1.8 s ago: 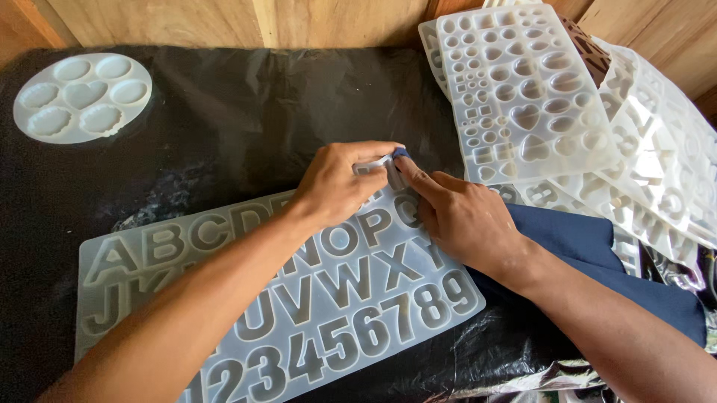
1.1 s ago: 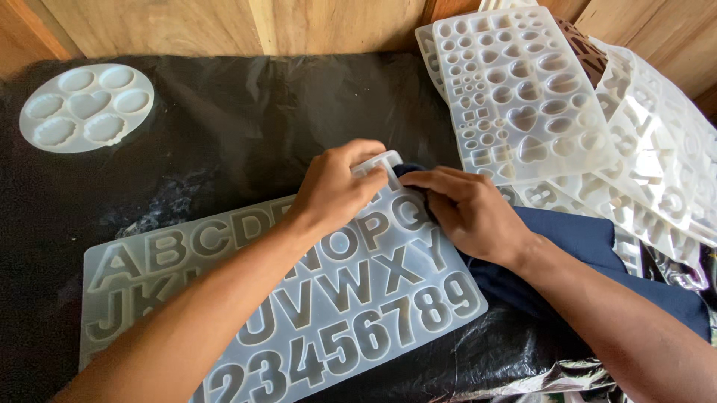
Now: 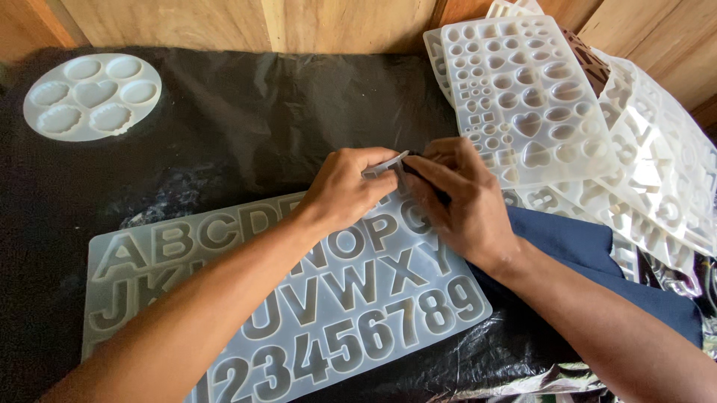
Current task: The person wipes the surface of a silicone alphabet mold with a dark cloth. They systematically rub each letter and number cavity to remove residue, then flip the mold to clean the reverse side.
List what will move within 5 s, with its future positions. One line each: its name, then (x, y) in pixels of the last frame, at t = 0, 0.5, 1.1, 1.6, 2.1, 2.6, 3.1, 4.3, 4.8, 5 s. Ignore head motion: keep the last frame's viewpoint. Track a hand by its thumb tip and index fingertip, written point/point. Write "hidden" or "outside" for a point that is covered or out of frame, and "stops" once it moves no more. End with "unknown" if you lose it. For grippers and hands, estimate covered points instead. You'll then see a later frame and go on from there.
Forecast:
right hand: (414, 174)/(405, 159) (424, 187)/(418, 170) (416, 165)/(422, 163) (413, 165)/(422, 161) (413, 186)/(401, 155) (420, 179)/(402, 166) (423, 192)/(402, 184) (436, 173)/(421, 162) (419, 172)/(431, 154) (423, 166)/(434, 159)

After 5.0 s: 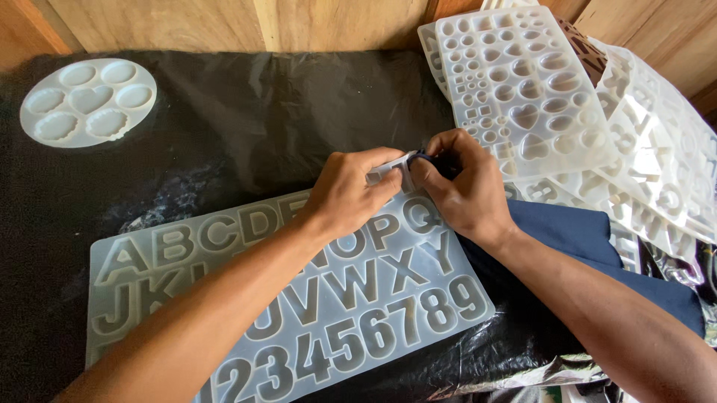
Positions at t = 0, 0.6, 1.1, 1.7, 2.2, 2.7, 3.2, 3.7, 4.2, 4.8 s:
translucent silicone alphabet mold: (291, 280) (289, 279) (291, 280) (291, 281) (291, 281) (289, 282) (288, 281) (286, 281) (284, 258) (315, 144)
dark navy cloth: (558, 241) (557, 240) (558, 238) (568, 241) (563, 237) (565, 240) (565, 240) (532, 256) (524, 251) (520, 262)
left hand: (397, 172)/(409, 162) (387, 164)/(399, 156) (381, 171)/(405, 159) (388, 165)/(401, 160) (392, 166)/(403, 164) (389, 175)/(414, 173) (372, 194)/(413, 159) (367, 186)/(392, 159) (346, 136)/(359, 100) outside
right hand: (419, 161)/(430, 154) (416, 184)/(400, 152) (423, 190)/(409, 185) (448, 170)/(430, 177) (417, 180)/(429, 150) (418, 167)/(423, 168) (421, 159)/(415, 152) (451, 140)/(434, 133) (496, 120)/(473, 113) (424, 173)/(414, 160)

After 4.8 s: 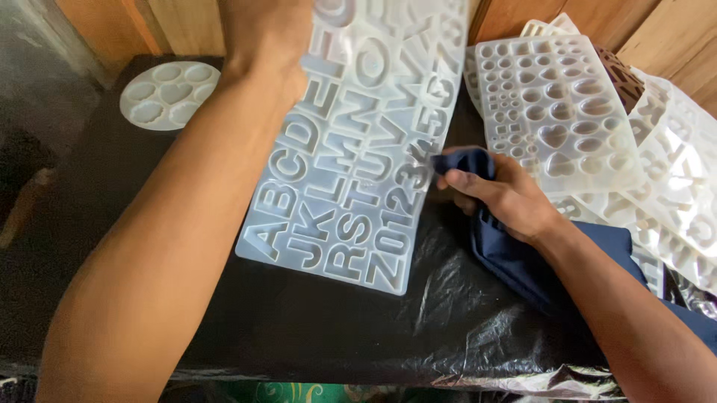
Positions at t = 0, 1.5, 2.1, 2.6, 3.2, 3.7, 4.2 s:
translucent silicone alphabet mold: (356, 140) (360, 204) stops
dark navy cloth: (532, 263) (522, 263) (440, 233) (442, 240) (458, 246) (453, 248) (448, 246)
left hand: (338, 5)/outside (341, 170)/(345, 129) (360, 244)/(373, 198) (362, 241)/(370, 195) (362, 239)/(371, 196) (359, 236)/(370, 195) (359, 225)/(361, 189)
right hand: (450, 173)/(442, 162) (471, 177)/(446, 158) (375, 272)/(368, 270) (363, 293)/(349, 292) (370, 307)/(360, 301) (372, 296)/(357, 274) (372, 311)/(358, 305)

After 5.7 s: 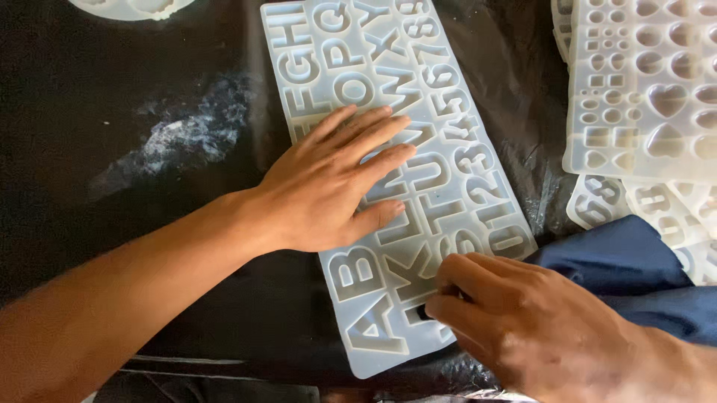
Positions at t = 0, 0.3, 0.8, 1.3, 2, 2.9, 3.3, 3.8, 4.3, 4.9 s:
dark navy cloth: (599, 274) (598, 268) (598, 264) (595, 265) (600, 267) (618, 258) (600, 275) (595, 279) (598, 286) (593, 271)
left hand: (402, 208)/(413, 146) (401, 211)/(413, 146) (391, 358)/(460, 231) (392, 354)/(458, 243) (393, 346)/(459, 242) (391, 347)/(461, 234) (396, 357)/(455, 208) (395, 357)/(454, 207) stops
right hand: (444, 315)/(453, 328) (439, 300)/(436, 306) (431, 330)/(411, 315) (437, 315)/(433, 317) (455, 333)/(464, 335) (457, 328)/(456, 336) (429, 321)/(416, 312) (421, 343)/(418, 323) (417, 320)/(407, 296) (427, 335)/(409, 322)

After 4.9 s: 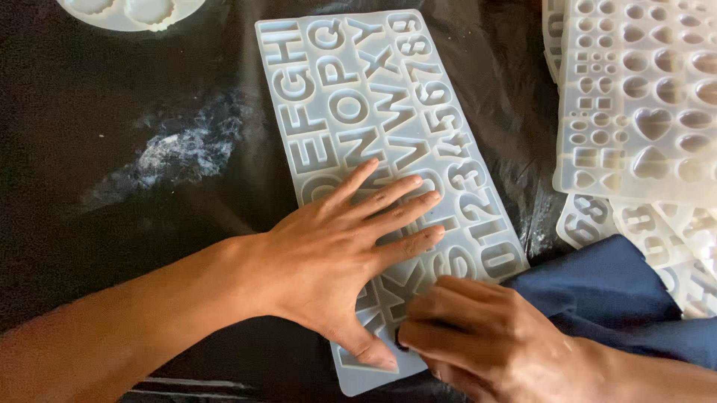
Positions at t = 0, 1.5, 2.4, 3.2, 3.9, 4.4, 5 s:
dark navy cloth: (583, 298) (650, 305) (625, 307) (643, 299) (640, 275) (647, 282) (625, 282)
left hand: (386, 375)/(444, 226) (390, 373)/(468, 242) (388, 367)/(462, 241) stops
right hand: (422, 359)/(404, 344) (460, 369)/(429, 349) (424, 356)/(441, 355) (451, 365)/(472, 372) (463, 359)/(436, 358) (467, 360)/(454, 369) (469, 366)/(456, 352)

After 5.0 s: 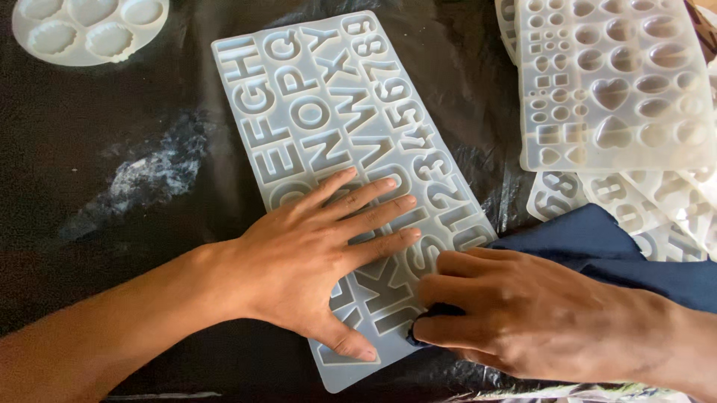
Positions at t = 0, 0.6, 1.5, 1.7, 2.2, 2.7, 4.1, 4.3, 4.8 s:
dark navy cloth: (577, 250) (596, 268) (566, 254) (562, 259) (564, 264) (559, 267) (546, 245) (537, 250) (555, 268)
right hand: (439, 350)/(426, 337) (436, 323)/(446, 333) (396, 331)/(378, 298) (406, 345)/(383, 338) (407, 339)/(398, 340) (382, 331)/(378, 299) (417, 285)/(398, 285) (387, 327)/(376, 325) (410, 324)/(417, 327)

